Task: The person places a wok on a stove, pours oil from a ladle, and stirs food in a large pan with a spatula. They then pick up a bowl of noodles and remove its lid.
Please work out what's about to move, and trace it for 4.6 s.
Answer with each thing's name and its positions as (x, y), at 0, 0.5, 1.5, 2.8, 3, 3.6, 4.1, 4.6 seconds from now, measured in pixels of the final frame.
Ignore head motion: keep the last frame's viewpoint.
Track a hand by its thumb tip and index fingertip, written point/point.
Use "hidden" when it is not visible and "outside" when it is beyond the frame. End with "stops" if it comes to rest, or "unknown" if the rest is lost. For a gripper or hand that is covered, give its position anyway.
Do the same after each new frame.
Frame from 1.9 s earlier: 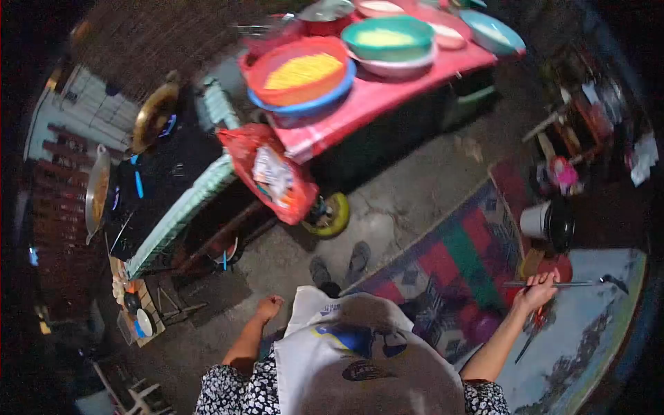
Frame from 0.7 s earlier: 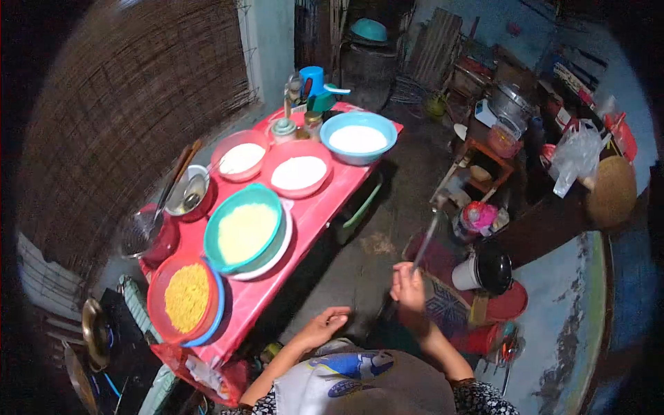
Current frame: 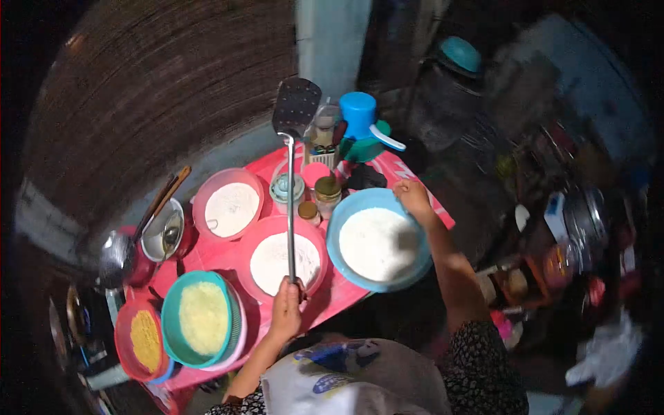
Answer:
long metal spatula: (290, 187) (245, 193) hidden hidden hidden hidden hidden hidden
black cloth: (365, 177) (382, 158) outside hidden hidden hidden hidden hidden
right hand: (395, 188)/(395, 190) (397, 138)/(390, 133) outside unknown

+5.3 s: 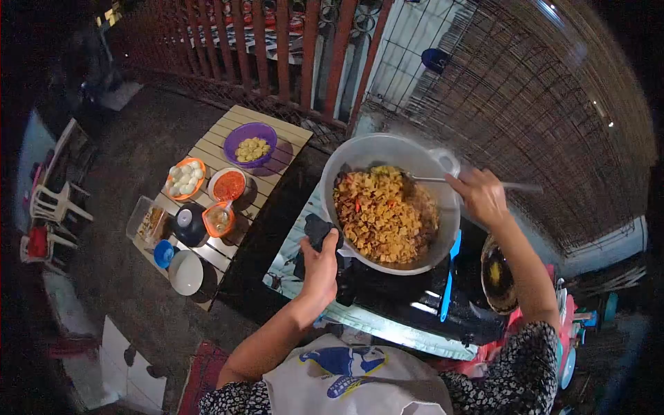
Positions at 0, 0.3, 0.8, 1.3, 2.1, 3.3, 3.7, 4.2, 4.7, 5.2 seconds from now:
long metal spatula: (459, 183) (469, 223) (449, 249) (468, 194) (424, 153) (466, 225) (448, 256) (494, 197) (466, 199) (429, 167)
right hand: (463, 192)/(451, 180) (508, 247)/(496, 229) (456, 257)/(447, 246) (468, 191)/(466, 189) (427, 159)/(424, 153) (503, 246)/(491, 228) (450, 266)/(442, 251) (496, 198)/(494, 195) (479, 206)/(475, 199) (442, 174)/(438, 166)

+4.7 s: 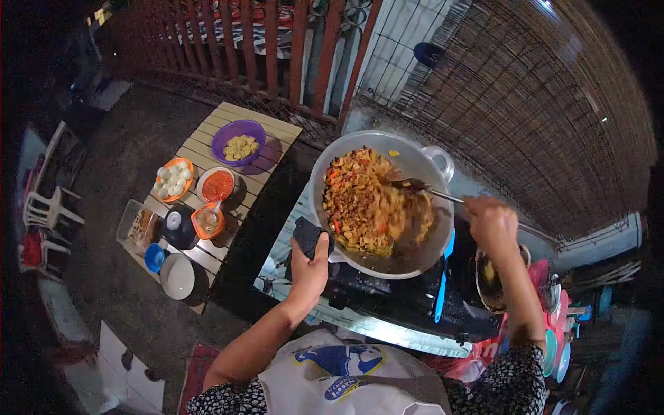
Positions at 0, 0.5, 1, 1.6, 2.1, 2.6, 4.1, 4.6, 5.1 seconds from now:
long metal spatula: (462, 201) (423, 167) (400, 125) (461, 227) (444, 253) (426, 130) (500, 226) (468, 220) (442, 182)
right hand: (475, 209)/(471, 201) (436, 175)/(432, 167) (411, 126)/(402, 122) (488, 245)/(473, 223) (456, 265)/(445, 253) (436, 134)/(428, 129) (497, 222)/(497, 221) (468, 221)/(469, 217) (447, 188)/(440, 180)

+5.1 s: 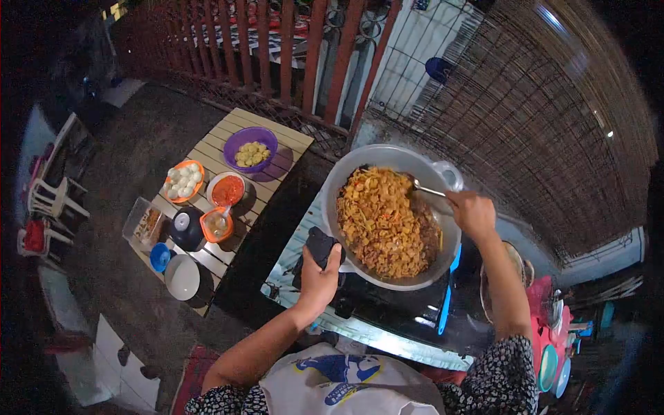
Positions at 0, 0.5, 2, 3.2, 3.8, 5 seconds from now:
long metal spatula: (451, 197) (429, 162) (476, 306) (489, 261) (454, 165) (453, 220)
right hand: (456, 203)/(449, 195) (430, 165)/(430, 159) (490, 316)/(482, 301) (499, 265)/(492, 259) (457, 167)/(457, 159) (474, 226)/(458, 217)

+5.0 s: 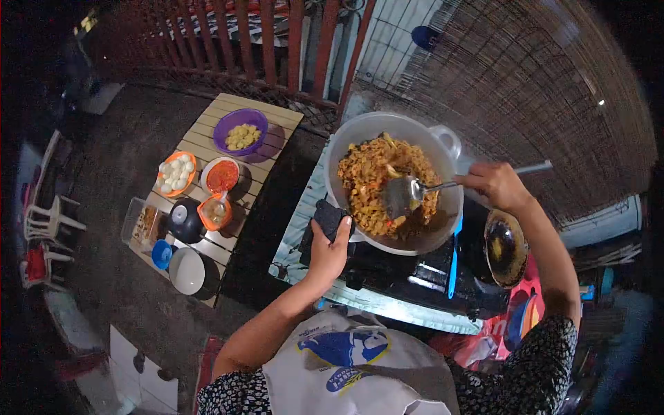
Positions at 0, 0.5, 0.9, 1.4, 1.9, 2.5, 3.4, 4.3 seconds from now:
long metal spatula: (456, 183) (457, 222) (445, 230) (406, 221) (407, 262) stops
black cloth: (329, 219) (331, 215) (297, 251) (272, 302) (350, 347) (469, 375) (516, 292) (520, 281)
red plastic colander: (532, 314) (532, 314) (532, 314) (532, 314) (532, 314) (532, 314) (529, 330) (548, 324)
blue plastic basin: (518, 322) (518, 322) (518, 322) (518, 322) (518, 322) (518, 322) (518, 322) (517, 340)
yellow noodles: hidden (533, 324) (533, 324) (533, 324) (533, 324) (533, 324) (533, 324) (551, 325)
left hand: (349, 221)/(326, 215) (350, 221)/(320, 220) (293, 258)/(283, 243) (270, 309)/(272, 300) (360, 360)/(370, 360) (494, 385)/(490, 383) (539, 303)/(531, 299) (516, 341)/(513, 341)
right hand: (478, 187)/(462, 179) (469, 234)/(463, 219) (451, 245)/(453, 228) (401, 260)/(416, 233) (355, 383)/(374, 357) (488, 413)/(496, 405) (538, 349)/(539, 344) (566, 333)/(568, 332)

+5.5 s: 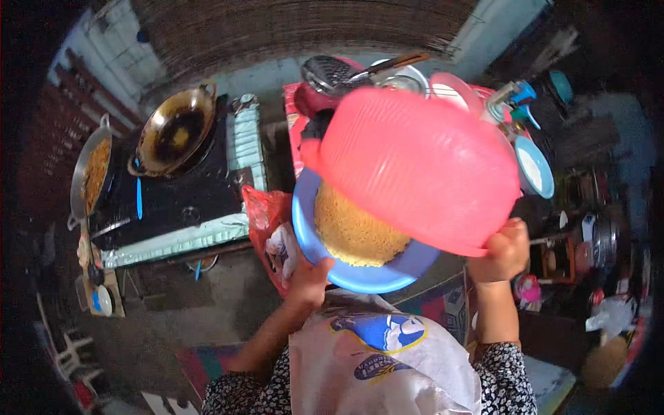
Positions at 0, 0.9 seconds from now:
red plastic colander: (415, 168) (610, 253)
blue plastic basin: (365, 230) (550, 243)
yellow noodles: (358, 228) (543, 244)
left hand: (330, 265)/(320, 241) (535, 244)/(532, 231)
right hand: (476, 225)/(489, 239) (600, 292)/(603, 293)

